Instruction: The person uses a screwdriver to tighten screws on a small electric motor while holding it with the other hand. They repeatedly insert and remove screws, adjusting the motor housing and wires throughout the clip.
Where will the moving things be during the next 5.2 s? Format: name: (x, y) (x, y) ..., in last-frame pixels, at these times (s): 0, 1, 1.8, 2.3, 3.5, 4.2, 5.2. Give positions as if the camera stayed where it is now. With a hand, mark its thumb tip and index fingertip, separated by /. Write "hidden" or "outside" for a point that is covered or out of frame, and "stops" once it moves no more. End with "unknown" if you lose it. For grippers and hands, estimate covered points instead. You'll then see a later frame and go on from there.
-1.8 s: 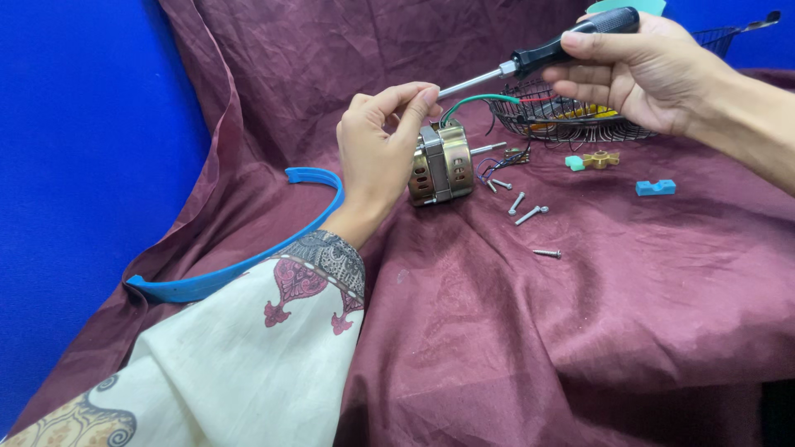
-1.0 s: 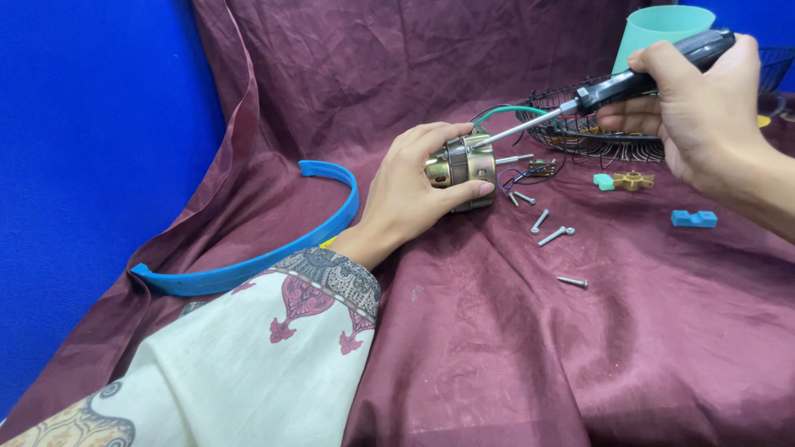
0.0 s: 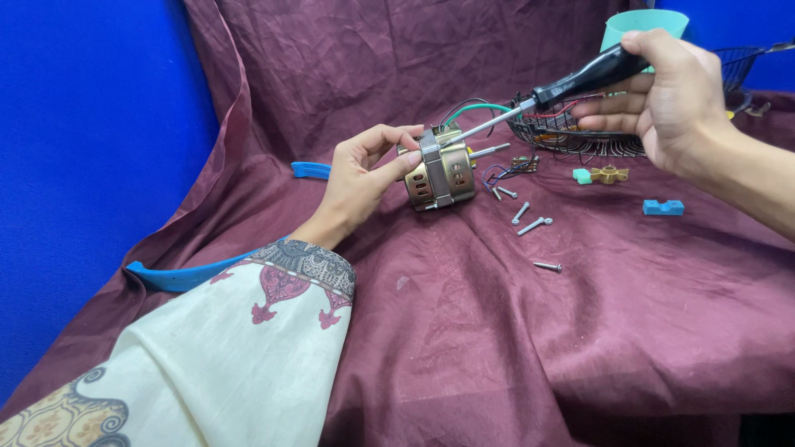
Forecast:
right hand: (636, 36)/(609, 56) (671, 6)/(645, 34) (673, 14)/(641, 4) (662, 19)/(639, 36) (659, 22)/(632, 26) (696, 21)/(647, 23) (673, 17)/(624, 30)

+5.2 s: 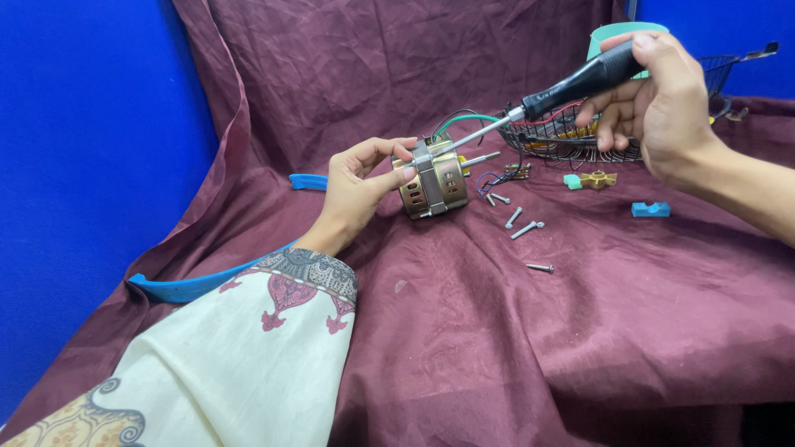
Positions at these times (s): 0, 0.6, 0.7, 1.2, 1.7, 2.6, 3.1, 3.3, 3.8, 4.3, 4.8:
black-handled screwdriver: (544, 102) (546, 104) (546, 105) (547, 105) (534, 108) (535, 120) (559, 125) (552, 121) (554, 120) (546, 124) (545, 127)
left hand: (411, 174)/(408, 159) (412, 175)/(410, 160) (413, 175)/(410, 160) (414, 172)/(412, 157) (434, 187)/(413, 124) (410, 152)/(426, 143) (415, 159)/(425, 150) stops
right hand: (650, 36)/(606, 48) (646, 33)/(609, 61) (634, 39)/(611, 55) (643, 52)/(605, 76) (624, 69)/(613, 51) (630, 62)/(604, 67) (638, 60)/(609, 82) (638, 61)/(617, 82) (650, 61)/(624, 83) (639, 71)/(615, 90) (637, 72)/(618, 93)

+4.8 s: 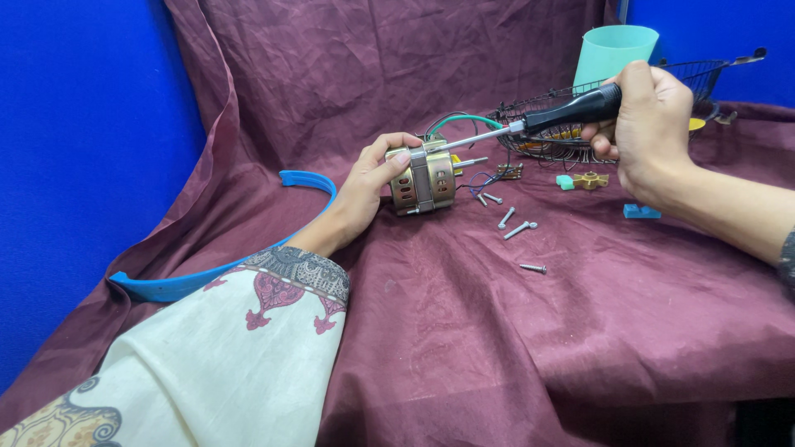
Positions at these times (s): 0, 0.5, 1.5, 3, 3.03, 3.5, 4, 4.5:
black-handled screwdriver: (537, 123) (535, 123) (535, 123) (537, 113) (537, 113) (530, 119) (529, 187) (511, 214)
left hand: (404, 154)/(417, 146) (404, 154)/(417, 146) (404, 155)/(417, 146) (401, 154)/(414, 143) (401, 154)/(413, 143) (399, 153)/(412, 144) (413, 188)/(411, 150) (420, 207)/(391, 151)
right hand: (628, 69)/(609, 89) (625, 68)/(608, 90) (625, 68)/(609, 92) (621, 59)/(590, 84) (620, 64)/(587, 87) (605, 65)/(591, 107) (601, 169)/(580, 159) (563, 218)/(547, 198)

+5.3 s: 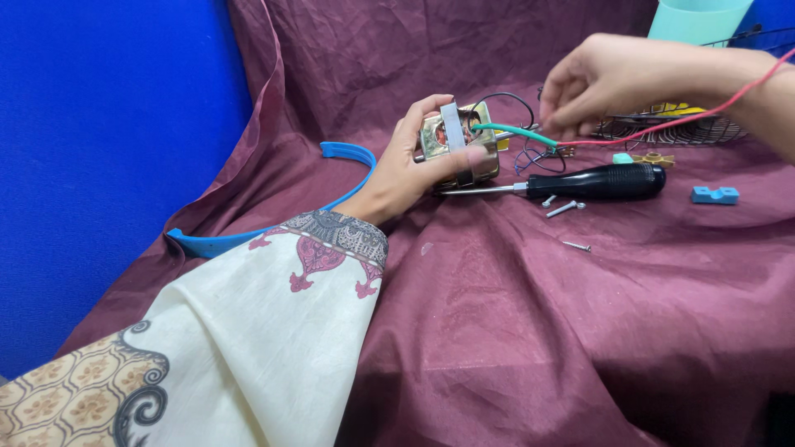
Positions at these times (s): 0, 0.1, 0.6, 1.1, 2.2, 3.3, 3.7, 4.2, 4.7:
silver bolt: hidden (522, 96) (470, 106) (464, 109) hidden hidden hidden hidden hidden
small silver nut: (580, 205) (580, 205) (580, 205) (580, 205) (572, 159) (473, 127) (468, 124) stops
left hand: (479, 171)/(447, 100) (469, 151)/(448, 100) (477, 168)/(459, 112) (486, 180)/(461, 103) (483, 191)/(459, 108) (475, 160)/(451, 105) stops
right hand: (549, 128)/(554, 126) (545, 103)/(539, 96) (488, 105)/(486, 94) (481, 105)/(473, 75) (591, 164)/(573, 157) (485, 125)/(483, 116) (475, 121)/(474, 112) (483, 123)/(476, 116) (476, 122)/(472, 113)

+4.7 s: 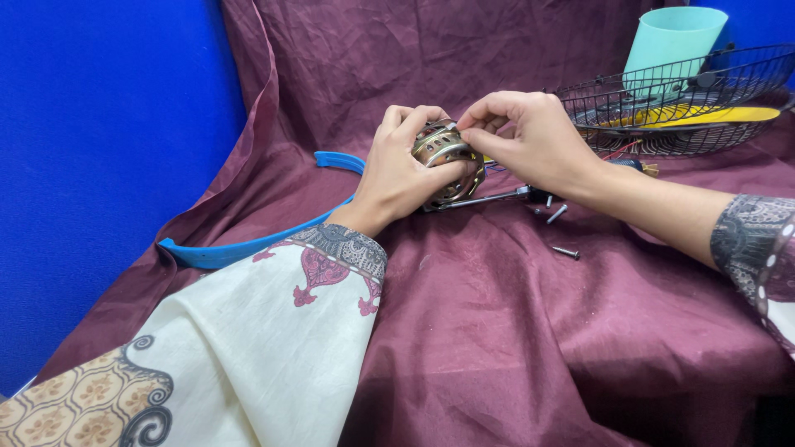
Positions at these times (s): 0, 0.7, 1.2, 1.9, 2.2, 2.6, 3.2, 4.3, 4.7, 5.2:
right hand: (468, 135)/(464, 126) (466, 143)/(463, 132) (477, 150)/(467, 137) (471, 132)/(466, 112) (476, 124)/(474, 115) (475, 130)/(469, 126) (473, 130)/(474, 130) (471, 130)/(479, 130) stops

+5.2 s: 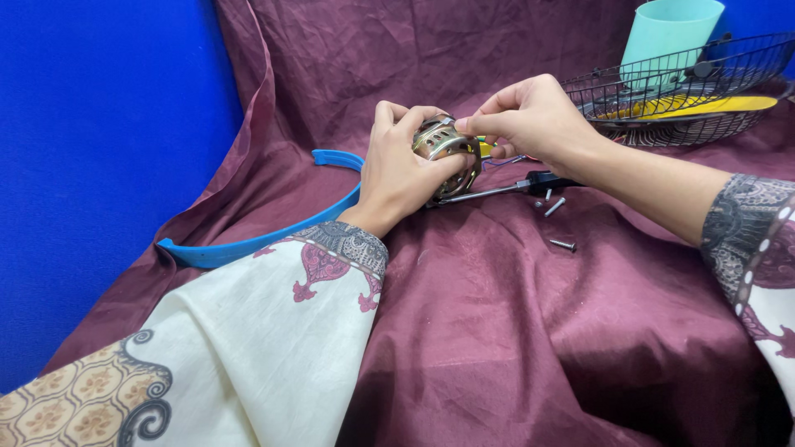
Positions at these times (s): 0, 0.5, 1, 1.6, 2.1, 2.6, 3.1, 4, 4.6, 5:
small silver nut: (456, 127) (456, 127) (455, 130) (470, 227) (454, 232) (457, 162) (478, 116) (456, 136) stops
right hand: (464, 125)/(474, 132) (461, 129)/(462, 125) (464, 129)/(472, 132) (467, 191)/(470, 178) (469, 237)/(455, 235) (474, 173)/(462, 162) (483, 120)/(487, 93) (467, 136)/(458, 107) (469, 136)/(472, 124) (468, 136)/(465, 124)

